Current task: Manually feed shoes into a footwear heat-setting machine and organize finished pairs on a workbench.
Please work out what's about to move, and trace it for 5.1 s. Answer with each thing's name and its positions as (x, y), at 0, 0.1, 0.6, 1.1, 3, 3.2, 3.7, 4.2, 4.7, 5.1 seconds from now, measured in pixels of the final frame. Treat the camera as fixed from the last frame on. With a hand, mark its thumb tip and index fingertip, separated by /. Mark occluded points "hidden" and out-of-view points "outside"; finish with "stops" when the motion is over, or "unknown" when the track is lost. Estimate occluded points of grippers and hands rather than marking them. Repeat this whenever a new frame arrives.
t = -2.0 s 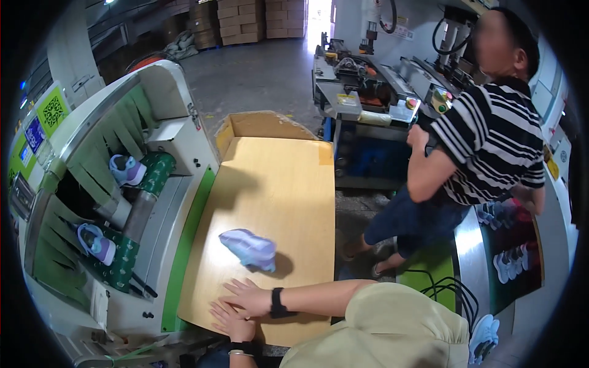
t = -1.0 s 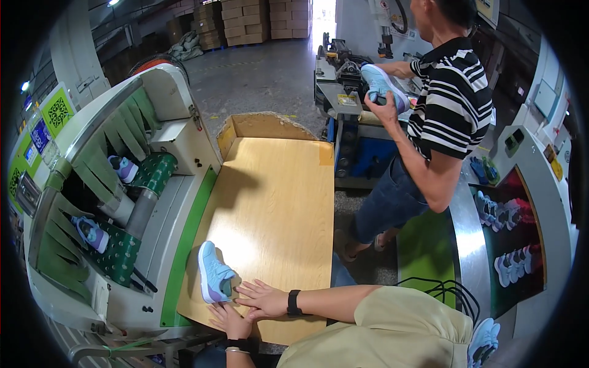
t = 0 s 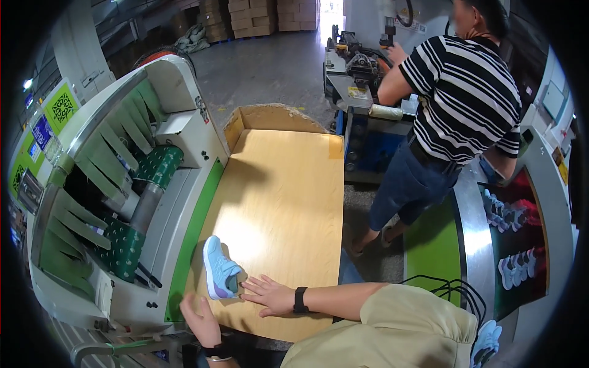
light blue and purple sneaker: (222, 269) (222, 269) (222, 269) (222, 269) (218, 265) (207, 272) (207, 282) (199, 297) (208, 298) (208, 298)
light blue and purple sneaker: (397, 70) (397, 70) (397, 70) (397, 70) (259, 220) (273, 215) (215, 272) (212, 282) (211, 275) (211, 275)
light blue and purple sneaker: hidden hidden hidden hidden hidden hidden (375, 173) (375, 173) (209, 223) (232, 216)
left hand: (213, 303)/(202, 298) (209, 294)/(183, 285) (235, 293)/(200, 279) (235, 293)/(200, 279) (238, 287)/(202, 274) (223, 279)/(210, 275) (223, 281)/(193, 278) (222, 283)/(189, 279) (242, 275)/(212, 267) unknown
right hand: (262, 316)/(243, 295) (261, 317)/(242, 297) (262, 318)/(242, 298) (261, 318)/(241, 297) (264, 249)/(262, 212) (288, 226)/(297, 198) (237, 283)/(231, 255) (237, 292)/(219, 273) (205, 261)/(202, 249) (240, 238)/(236, 206)

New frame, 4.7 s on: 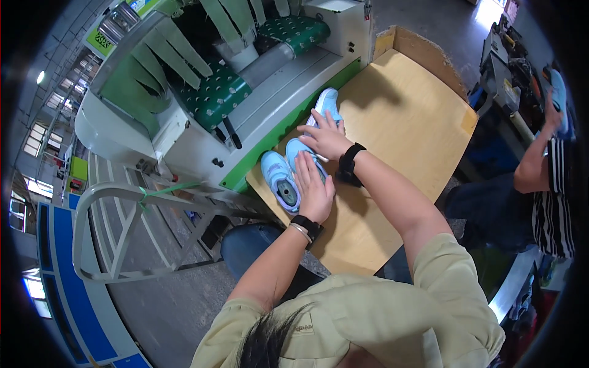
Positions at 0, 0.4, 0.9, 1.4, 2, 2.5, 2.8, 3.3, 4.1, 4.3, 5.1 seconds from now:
light blue and purple sneaker: (325, 110) (348, 117) (336, 153) (337, 154) (337, 154) (337, 154) (337, 154) (337, 154) (337, 154) (332, 150) (330, 146)
light blue and purple sneaker: (559, 99) (559, 99) (559, 99) (559, 99) (559, 99) (559, 99) (559, 99) (342, 111) (367, 115) (372, 155) (357, 151)
right hand: (301, 144)/(303, 131) (347, 141)/(360, 110) (338, 163)/(341, 138) unknown

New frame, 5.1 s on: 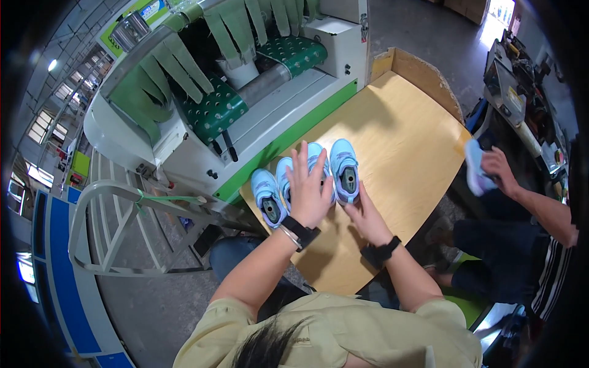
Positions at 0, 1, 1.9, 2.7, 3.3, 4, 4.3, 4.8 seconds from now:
light blue and purple sneaker: (344, 171) (346, 172) (346, 172) (360, 185) (258, 108) (196, 87) stops
light blue and purple sneaker: (478, 167) (344, 108) (365, 112) (387, 209) (380, 120) (267, 42) stops
light blue and purple sneaker: hidden hidden hidden (445, 138) (445, 138) (361, 121) (347, 160) (340, 166)
left hand: (326, 179)/(317, 152) (305, 184)/(304, 174) (312, 181)/(311, 170) (369, 206)/(352, 175) (264, 125)/(240, 101) (282, 167)/(243, 144) (300, 200)/(270, 170) (300, 204)/(284, 176)
right hand: (344, 209)/(357, 179) (317, 128)/(322, 112) (367, 114)/(378, 99) (381, 233)/(401, 208) (386, 144)/(406, 113) (338, 113)/(358, 96) (349, 168)/(349, 141) (333, 190)/(355, 160)

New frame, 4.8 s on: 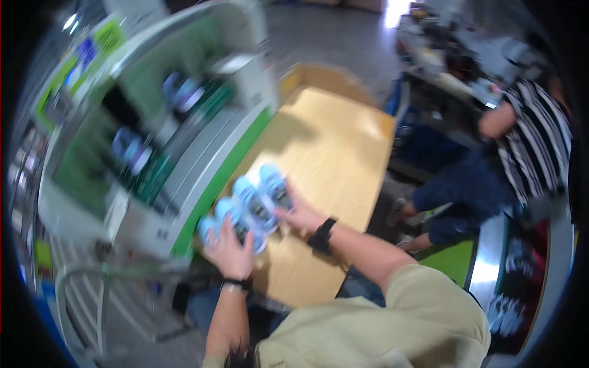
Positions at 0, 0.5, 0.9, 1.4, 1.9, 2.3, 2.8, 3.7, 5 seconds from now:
left hand: (251, 236)/(228, 216) (240, 227)/(219, 212) (299, 253)/(280, 228) (302, 265)/(281, 237) unknown
right hand: (277, 213)/(288, 179) (315, 266)/(311, 240) (308, 268)/(304, 240) (311, 282)/(303, 246) (315, 266)/(306, 242) (318, 231)/(316, 200) (323, 238)/(321, 205) unknown

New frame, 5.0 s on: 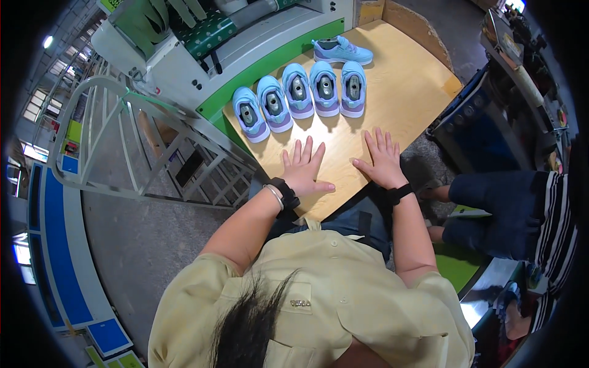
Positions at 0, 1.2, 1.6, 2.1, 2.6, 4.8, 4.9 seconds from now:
light blue and purple sneaker: (324, 88) (323, 80) (214, 4) (196, 12) (196, 12) hidden hidden
light blue and purple sneaker: (352, 89) (355, 84) outside outside hidden hidden hidden
light blue and purple laced sneaker: (342, 52) (342, 52) (342, 52) (340, 50) (320, 92) (286, 163) (287, 166)
light blue and purple laced sneaker: hidden hidden hidden (427, 48) (427, 48) (305, 143) (306, 143)
right hand: (355, 162)/(368, 132) (352, 99)/(371, 79) outside (311, 46)/(323, 42) (342, 81)/(346, 75) (321, 167)/(325, 125) (320, 169)/(326, 127)

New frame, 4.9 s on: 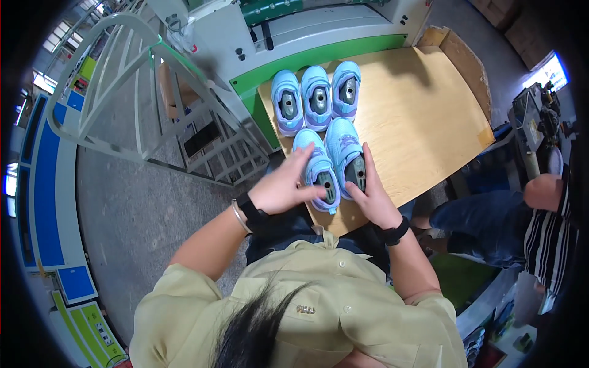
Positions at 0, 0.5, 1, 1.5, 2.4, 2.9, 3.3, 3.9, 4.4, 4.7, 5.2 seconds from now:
light blue and purple sneaker: (346, 91) (346, 91) (346, 91) (344, 81) outside outside outside outside hidden hidden hidden
light blue and purple sneaker: hidden (406, 76) (396, 75) (400, 115) (400, 123) outside outside outside hidden hidden hidden
light blue and purple laced sneaker: hidden hidden hidden hidden hidden hidden (365, 97) (365, 97) (365, 97) (348, 94) (364, 127)
left hand: (323, 190)/(308, 144) (338, 96)/(331, 72) (331, 102)/(323, 81) (354, 102)/(332, 71) outside (256, 6)/outside (256, 2)/outside (253, 3)/outside outside outside outside
right hand: (348, 184)/(367, 143) (346, 185)/(365, 146) (356, 80)/(365, 63) (395, 132)/(415, 114) (394, 146)/(417, 125) outside (335, 28)/outside (373, 173)/(370, 161) (378, 165)/(377, 149) (377, 128)/(373, 101) (380, 144)/(397, 131)

